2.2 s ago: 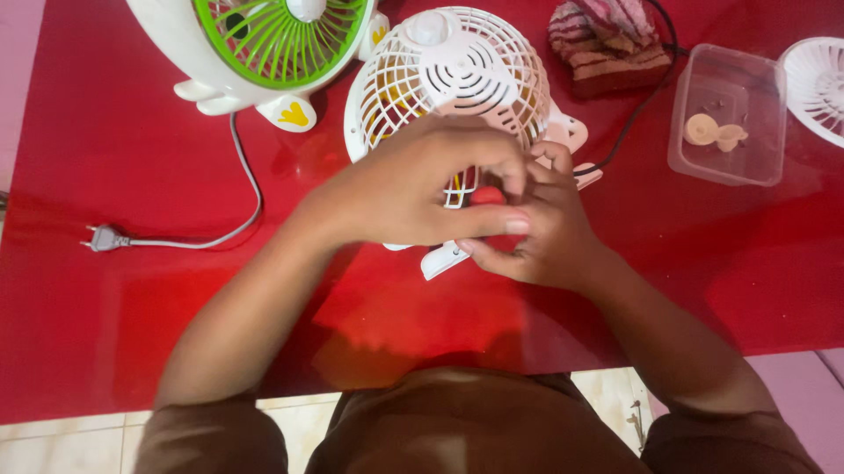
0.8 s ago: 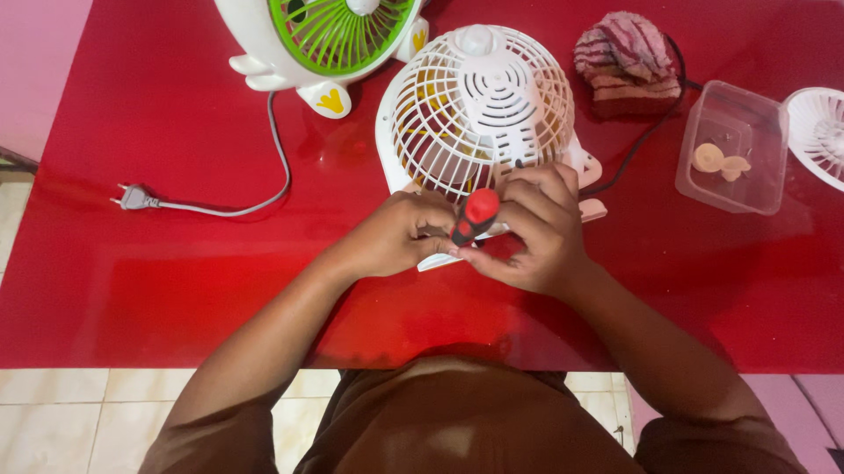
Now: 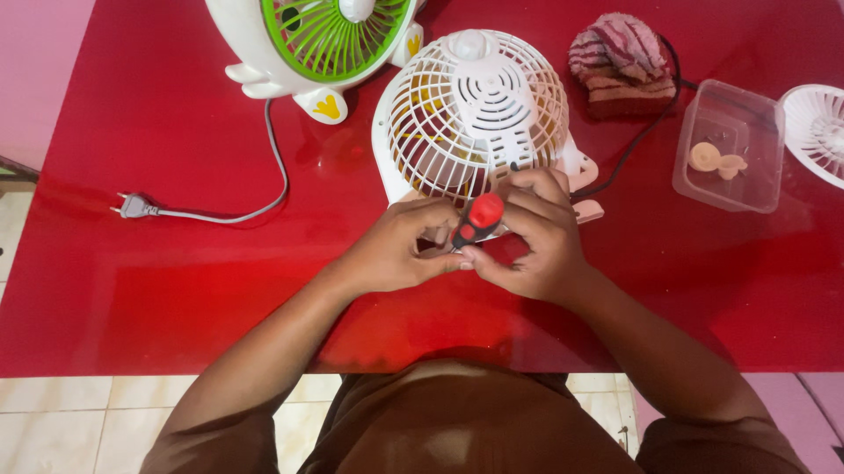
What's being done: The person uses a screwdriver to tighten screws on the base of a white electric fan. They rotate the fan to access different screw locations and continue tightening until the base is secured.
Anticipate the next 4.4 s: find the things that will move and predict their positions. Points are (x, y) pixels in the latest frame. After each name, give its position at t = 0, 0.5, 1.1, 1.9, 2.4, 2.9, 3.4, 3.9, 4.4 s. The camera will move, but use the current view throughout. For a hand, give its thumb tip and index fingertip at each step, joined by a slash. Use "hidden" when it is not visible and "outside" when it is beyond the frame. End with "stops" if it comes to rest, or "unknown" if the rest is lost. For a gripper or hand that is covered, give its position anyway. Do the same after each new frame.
red and black screwdriver: (476, 221) (478, 222) (473, 226) (477, 228) (482, 229) (630, 207) (640, 133) (635, 111) (590, 171)
white electric fan with black cord: (477, 137) (477, 137) (477, 137) (477, 137) (477, 137) (478, 142) (476, 141) (497, 140) (502, 153)
left hand: (464, 266)/(447, 241) (459, 250)/(459, 226) (465, 255)/(454, 222) (467, 256)/(462, 222) (475, 267)/(455, 225) (460, 278)/(467, 246) (462, 282)/(469, 251) (428, 246)/(440, 221) (406, 190)/(399, 183)
right hand: (467, 253)/(476, 224) (482, 240)/(481, 200) (469, 249)/(492, 207) (472, 256)/(493, 216) (463, 262)/(481, 223) (588, 228)/(599, 184) (602, 139)/(639, 120) (597, 134)/(624, 121) (546, 183)/(558, 169)

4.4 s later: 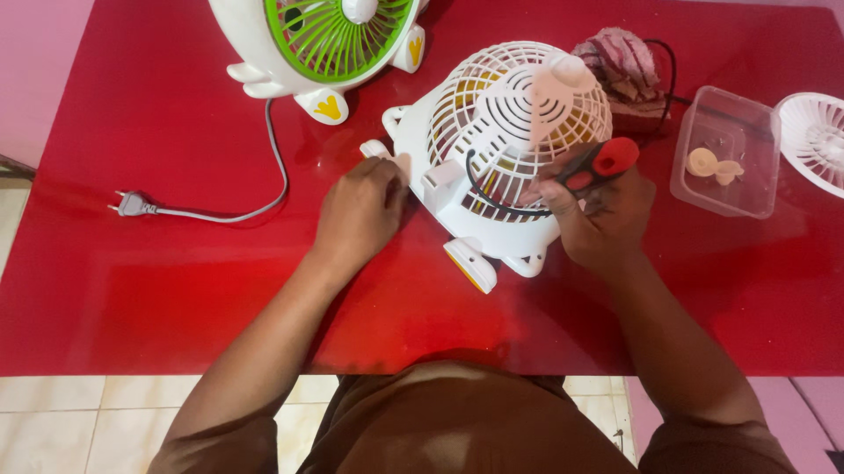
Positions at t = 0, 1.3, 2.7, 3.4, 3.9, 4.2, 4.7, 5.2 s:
red and black screwdriver: (589, 170) (664, 207) (498, 198) (494, 211) (496, 205) stops
white electric fan with black cord: (501, 151) (521, 151) stops
left hand: (405, 188)/(398, 181) (429, 238)/(414, 140) (467, 251)/(468, 240) (472, 250)/(466, 241) (473, 241)/(480, 208) stops
right hand: (545, 181)/(557, 168) (651, 245)/(645, 179) (489, 229)/(496, 190) (477, 240)/(487, 210) (481, 232)/(487, 202) stops

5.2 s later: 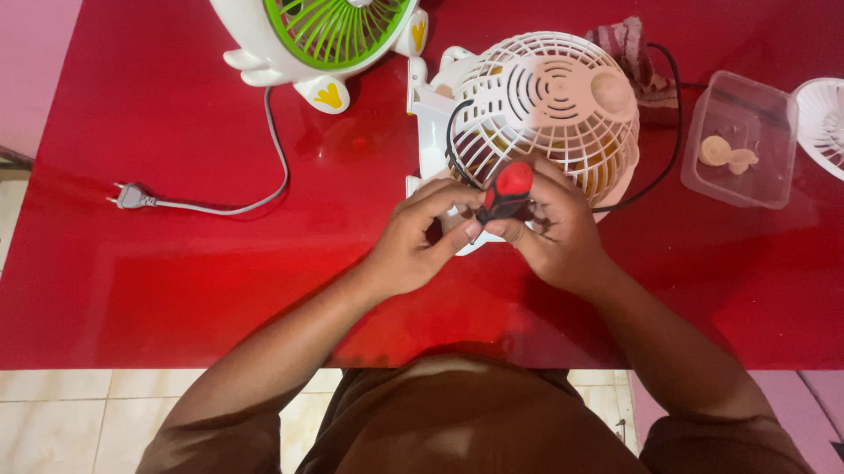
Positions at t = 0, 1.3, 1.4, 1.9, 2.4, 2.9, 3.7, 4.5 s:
left hand: (478, 229)/(482, 203) (485, 241)/(474, 230) (485, 241)/(461, 240) (483, 237)/(467, 236) (482, 237)/(470, 225) (483, 238)/(465, 229) (482, 240)/(467, 231) (483, 238)/(475, 206)

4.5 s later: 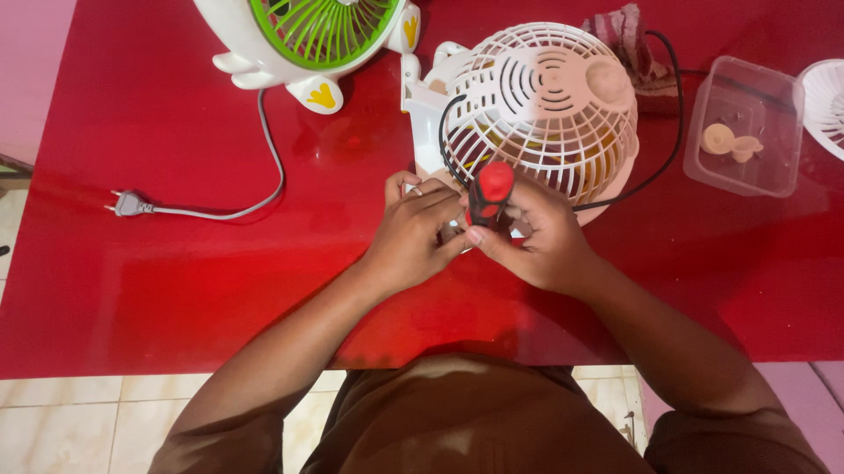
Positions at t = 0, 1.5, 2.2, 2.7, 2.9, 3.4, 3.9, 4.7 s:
red and black screwdriver: (488, 196) (535, 241) (643, 226) outside outside (716, 155) (604, 184) (549, 186)
white electric fan with black cord: (524, 132) (523, 132) (522, 132) (527, 137) (524, 137) (499, 124) (506, 119) (524, 129)
left hand: (480, 234)/(470, 202) (457, 221)/(455, 215) (471, 237)/(467, 224) (480, 255)/(488, 208) (476, 252)/(485, 211) (406, 205)/(427, 172) (466, 200)/(466, 177) (560, 173)/(598, 165)
right hand: (475, 232)/(470, 200) (474, 234)/(480, 216) (564, 194)/(569, 190) (814, 122)/(829, 108) (810, 109)/(810, 117) (637, 147)/(635, 149) (541, 190)/(564, 195) (508, 202)/(530, 151)

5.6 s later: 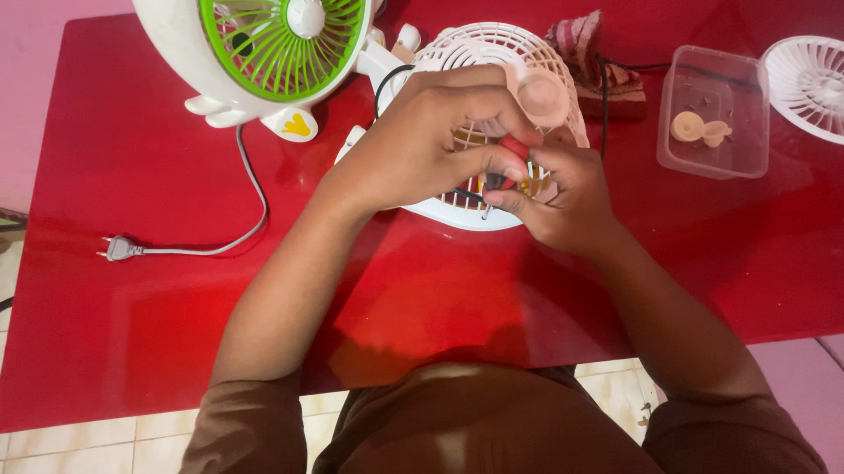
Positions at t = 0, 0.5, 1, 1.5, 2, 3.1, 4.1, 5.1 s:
left hand: (520, 171)/(519, 140) (535, 156)/(510, 123) (522, 192)/(483, 144) (524, 192)/(484, 137) (523, 192)/(487, 141) (526, 196)/(495, 148) (520, 200)/(519, 142) (533, 193)/(535, 121)
right hand: (488, 201)/(499, 164) (493, 198)/(498, 164) (480, 208)/(500, 169) (481, 210)/(498, 170) (481, 215)/(496, 170) (487, 213)/(490, 172) (488, 210)/(490, 167) (487, 208)/(488, 178)

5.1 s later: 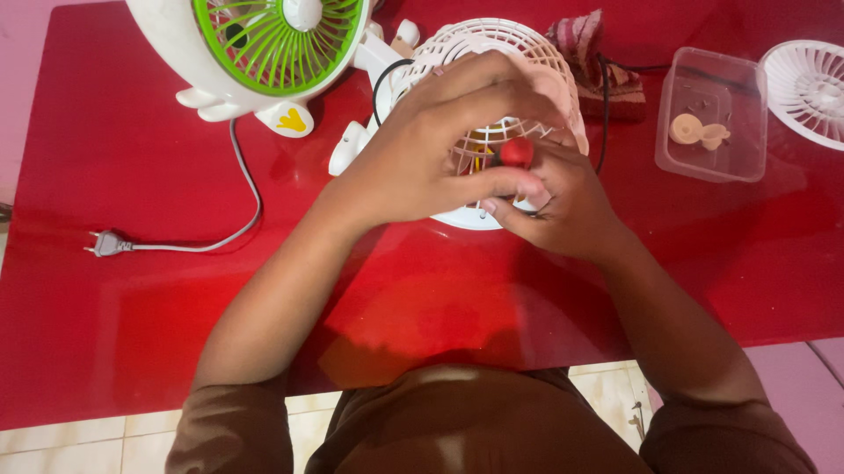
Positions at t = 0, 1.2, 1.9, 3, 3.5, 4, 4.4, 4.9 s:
red and black screwdriver: (509, 165) (496, 168) (502, 163) (503, 173) (501, 166) (488, 161) (506, 162) (498, 164)
left hand: (538, 193)/(542, 118) (522, 199)/(518, 163) (505, 216)/(504, 139) (521, 198)/(505, 141) (515, 186)/(503, 131) (509, 176)/(526, 138) (512, 195)/(527, 128) (517, 190)/(517, 124)
right hand: (489, 207)/(490, 175) (490, 210)/(492, 166) (485, 208)/(516, 200) (487, 215)/(493, 205) (485, 210)/(494, 205) (495, 203)/(499, 191) (491, 207)/(507, 209) (488, 210)/(501, 200)

